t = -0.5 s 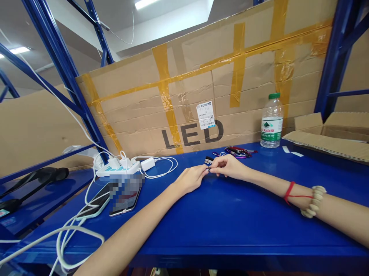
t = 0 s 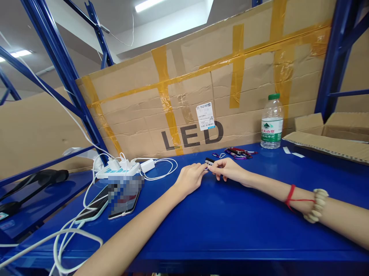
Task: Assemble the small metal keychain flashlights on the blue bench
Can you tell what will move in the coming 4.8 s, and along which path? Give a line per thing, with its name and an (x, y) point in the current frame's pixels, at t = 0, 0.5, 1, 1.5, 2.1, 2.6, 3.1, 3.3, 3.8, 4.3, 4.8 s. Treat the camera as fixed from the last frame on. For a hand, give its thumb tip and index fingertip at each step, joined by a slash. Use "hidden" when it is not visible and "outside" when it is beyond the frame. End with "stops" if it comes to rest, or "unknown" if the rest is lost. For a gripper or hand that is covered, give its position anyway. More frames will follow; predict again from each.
right hand: (206, 168)/(214, 175) (206, 165)/(212, 171) (205, 165)/(205, 164) (204, 168)/(205, 170) (204, 169)/(207, 171) (205, 168)/(209, 170) (208, 167)/(210, 168) (210, 171)/(213, 171) (208, 174)/(214, 174) (207, 170)/(212, 173) (208, 164)/(208, 169)

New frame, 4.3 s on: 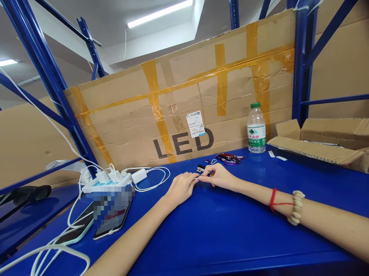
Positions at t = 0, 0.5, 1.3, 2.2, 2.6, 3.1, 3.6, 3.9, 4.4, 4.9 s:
blue-purple metal flashlight body: (196, 179) (194, 175) stops
left hand: (198, 179)/(201, 178) (196, 176)/(197, 177) (194, 175)/(194, 175) (195, 174)/(194, 175) (196, 175)/(193, 177) (195, 175)/(192, 177) (195, 177)/(193, 179) (196, 177)/(194, 179) (195, 176)/(194, 177) (193, 176)/(194, 170)
right hand: (198, 178)/(203, 181) (198, 172)/(199, 177) (205, 166)/(203, 166) (202, 181)/(201, 180) (205, 178)/(202, 179) (202, 180)/(199, 182) (201, 182)/(201, 182) (200, 175)/(200, 177) (197, 170)/(197, 175) (205, 174)/(199, 172)

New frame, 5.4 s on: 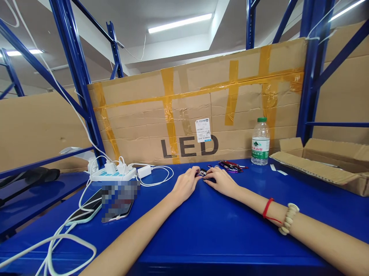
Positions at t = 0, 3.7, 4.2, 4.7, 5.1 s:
blue-purple metal flashlight body: (198, 174) (198, 175) (197, 176) (201, 180) (202, 181)
left hand: (200, 176)/(200, 172) (201, 178)/(201, 174) (200, 177)/(199, 175) (206, 183)/(204, 179) (205, 184)/(202, 182)

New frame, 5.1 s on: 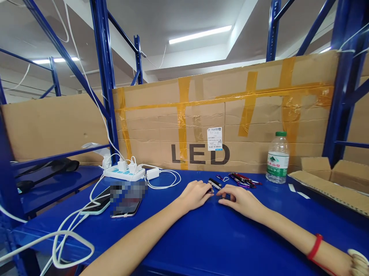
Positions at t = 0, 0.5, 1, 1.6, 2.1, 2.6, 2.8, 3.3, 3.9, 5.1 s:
blue-purple metal flashlight body: (210, 191) (210, 190) (209, 190) (214, 192) (217, 188) (219, 193) (219, 195) (219, 197) (218, 195) (216, 189)
small metal flashlight end cap: hidden hidden hidden (217, 191) (219, 188) (222, 193) (222, 196) (222, 198) (221, 193) (218, 190)
left hand: (213, 194)/(210, 192) (213, 193)/(209, 192) (213, 192)/(211, 191) (217, 196)/(217, 192) (218, 191)/(224, 186) (218, 193)/(222, 195) (219, 197)/(220, 199) (220, 198)/(222, 198) (219, 196)/(221, 193) (215, 191)/(219, 188)
right hand: (219, 200)/(217, 198) (220, 199)/(220, 200) (220, 209)/(224, 208) (221, 190)/(218, 191) (222, 189)/(222, 189) (225, 192)/(225, 199) (225, 196)/(226, 204) (221, 199)/(230, 204) (219, 195)/(227, 201) (221, 191)/(219, 189)

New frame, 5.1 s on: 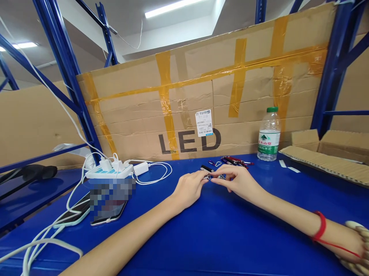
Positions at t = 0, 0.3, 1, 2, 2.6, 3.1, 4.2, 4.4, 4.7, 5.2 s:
left hand: (207, 180)/(210, 175) (208, 182)/(214, 181) (209, 185)/(214, 183) (208, 183)/(214, 177) (207, 184)/(210, 179) (205, 184)/(207, 181) stops
right hand: (212, 179)/(210, 176) (213, 182)/(214, 184) (214, 186)/(220, 188) (210, 180)/(218, 186) (209, 181)/(213, 187) (209, 182)/(211, 184) (210, 181)/(206, 177) stops

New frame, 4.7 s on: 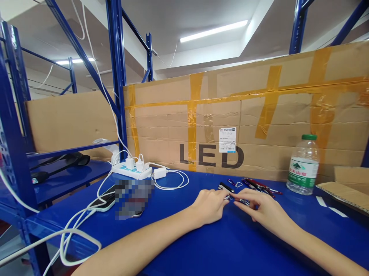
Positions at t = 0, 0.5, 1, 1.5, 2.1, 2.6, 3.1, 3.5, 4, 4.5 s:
left hand: (227, 202)/(227, 198) (227, 202)/(227, 200) (227, 201)/(227, 199) (228, 202)/(229, 198) (230, 203)/(232, 201) (231, 203)/(235, 203) (232, 206)/(235, 205) (231, 206)/(233, 203) stops
right hand: (235, 202)/(228, 196) (235, 202)/(228, 198) (235, 203)/(228, 199) (234, 203)/(230, 201) (234, 203)/(235, 206) (237, 201)/(239, 206) (235, 206)/(242, 212) (232, 205)/(240, 211) (232, 203)/(238, 210) (233, 203)/(236, 210)

